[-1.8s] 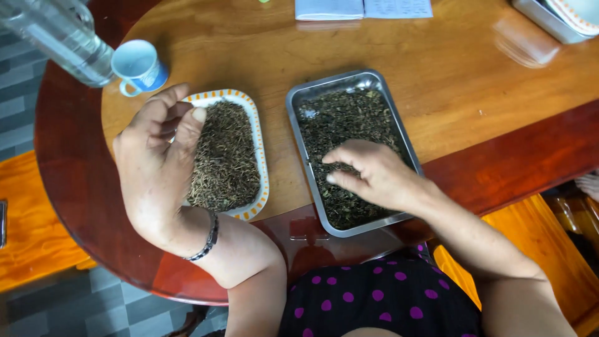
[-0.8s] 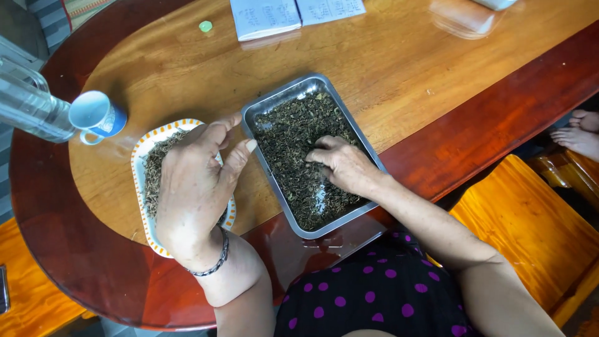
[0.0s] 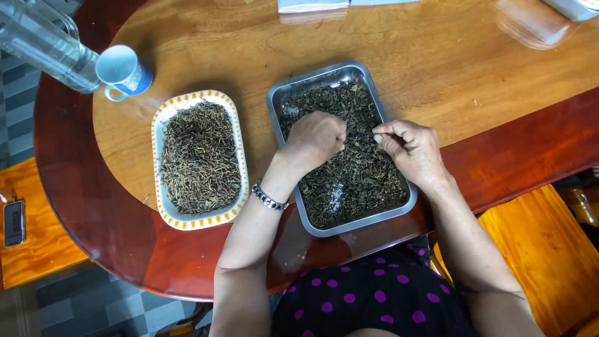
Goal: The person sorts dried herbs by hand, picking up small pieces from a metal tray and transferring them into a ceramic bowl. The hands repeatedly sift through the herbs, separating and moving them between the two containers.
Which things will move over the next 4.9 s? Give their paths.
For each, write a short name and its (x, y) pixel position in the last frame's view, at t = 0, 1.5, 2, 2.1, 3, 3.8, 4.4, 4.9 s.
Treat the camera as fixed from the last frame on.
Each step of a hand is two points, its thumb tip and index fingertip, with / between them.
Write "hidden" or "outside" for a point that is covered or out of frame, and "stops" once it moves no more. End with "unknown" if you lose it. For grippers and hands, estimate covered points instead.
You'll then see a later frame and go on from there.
left hand: (338, 141)/(345, 147) (334, 130)/(336, 131) (338, 137)/(339, 134) (340, 137)/(341, 133) (307, 124)/(319, 120) (264, 114)/(286, 104) (336, 143)/(312, 108) (348, 155)/(327, 114)
right hand: (373, 138)/(374, 134) (358, 133)/(359, 134) (370, 150)/(370, 147) (366, 151)/(367, 150) (328, 199)/(316, 182) (314, 202)/(304, 165) (353, 114)/(350, 98) (365, 88)/(353, 76)

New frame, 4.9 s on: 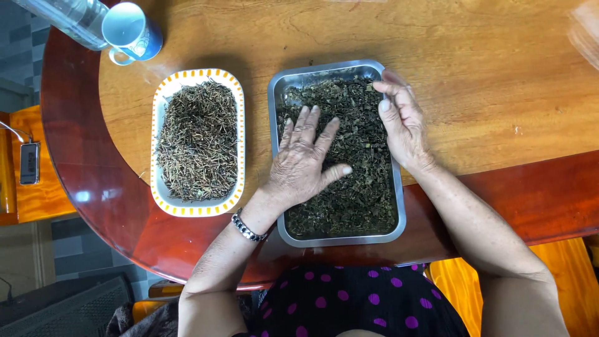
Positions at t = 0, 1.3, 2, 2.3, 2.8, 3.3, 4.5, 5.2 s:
left hand: (351, 171)/(337, 121) (359, 165)/(362, 153) (319, 145)/(321, 136) (316, 148)/(318, 138) (313, 157)/(313, 146) (319, 163)/(322, 150) (322, 150)/(323, 158) (331, 141)/(333, 140)
right hand: (385, 101)/(375, 82) (394, 93)/(378, 79) (385, 150)/(377, 149) (379, 155)/(377, 156) (378, 154)/(379, 156) (366, 135)/(364, 134) (349, 155)/(343, 156) (358, 141)/(357, 148)

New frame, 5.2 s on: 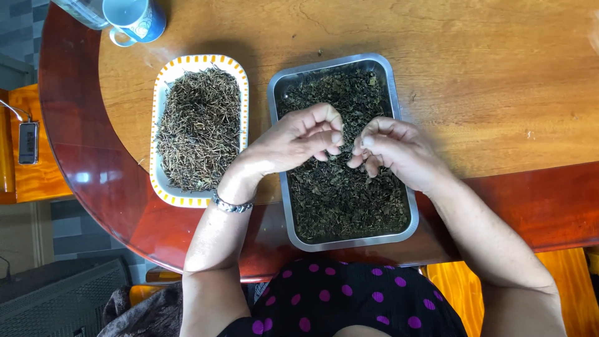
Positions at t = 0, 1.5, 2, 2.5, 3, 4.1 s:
left hand: (339, 138)/(341, 137) (341, 159)/(339, 157) (338, 134)/(339, 130) (342, 134)/(343, 132) (357, 142)/(356, 143) (355, 127)/(361, 135)
right hand: (367, 139)/(365, 147) (372, 133)/(365, 132) (374, 132)/(369, 130) (371, 135)/(366, 133) (356, 148)/(357, 133) (380, 136)/(375, 139)

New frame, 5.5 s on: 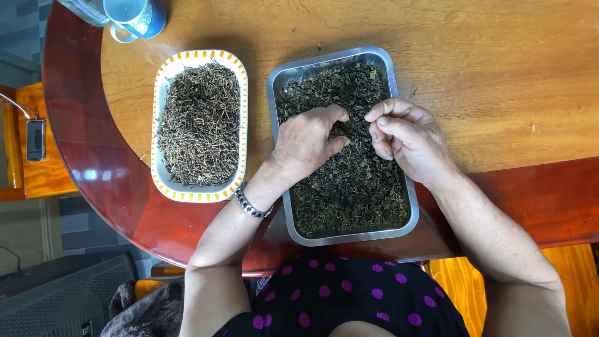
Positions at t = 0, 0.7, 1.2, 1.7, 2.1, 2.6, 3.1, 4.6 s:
left hand: (341, 141)/(347, 118) (324, 122)/(329, 113) (339, 128)/(345, 125) (320, 103)/(331, 100) (341, 148)/(345, 134) (318, 102)/(328, 92) (290, 152)/(284, 123) (329, 110)/(329, 105)
right hand: (381, 121)/(370, 114) (378, 120)/(368, 115) (370, 125)/(364, 119) (363, 133)/(357, 134) (381, 119)/(374, 122) (375, 127)/(370, 127) (364, 134)/(362, 131) (366, 130)/(364, 125)

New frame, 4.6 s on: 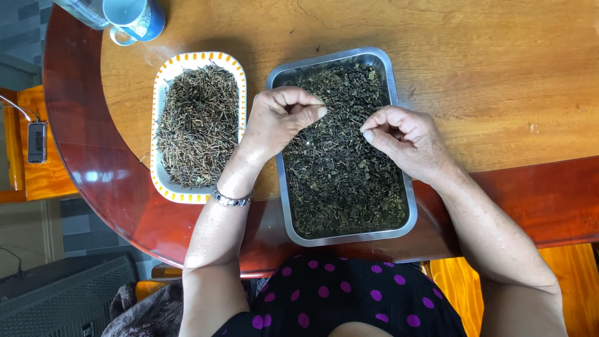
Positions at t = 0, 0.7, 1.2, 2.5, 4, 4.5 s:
left hand: (328, 110)/(328, 105) (328, 114)/(332, 112) (329, 102)/(322, 110) (313, 127)/(317, 119) (317, 129)/(318, 133) (318, 126)/(315, 132)
right hand: (365, 130)/(363, 125) (366, 129)/(361, 126) (357, 140)/(359, 145) (359, 138)/(358, 138) (347, 145)/(346, 146) (347, 140)/(345, 142)

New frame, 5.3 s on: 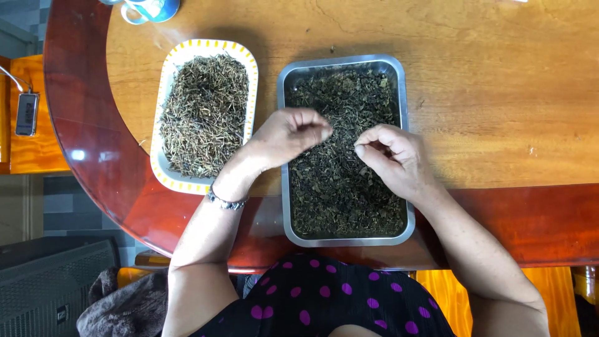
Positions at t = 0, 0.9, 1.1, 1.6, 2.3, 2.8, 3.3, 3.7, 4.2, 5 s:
rectangular metal tray of dried leaves: (345, 151) (345, 151) (345, 151) (345, 151) (345, 151) (334, 153) stops
left hand: (328, 134)/(330, 134) (334, 154)/(334, 163) (328, 164)/(328, 165) (323, 167)/(323, 169) (313, 146)/(315, 142) (327, 173)/(328, 170) (332, 171)/(335, 175) (315, 165)/(319, 162) (329, 186)/(332, 189) (324, 173)/(324, 177)
right hand: (356, 145)/(356, 146) (378, 129)/(376, 131) (373, 141)/(359, 137) (324, 105)/(302, 100) (333, 150)/(328, 146) (367, 162)/(362, 156) (365, 167)/(362, 167) (350, 196)/(344, 194) (353, 186)/(350, 186) (384, 160)/(382, 161)

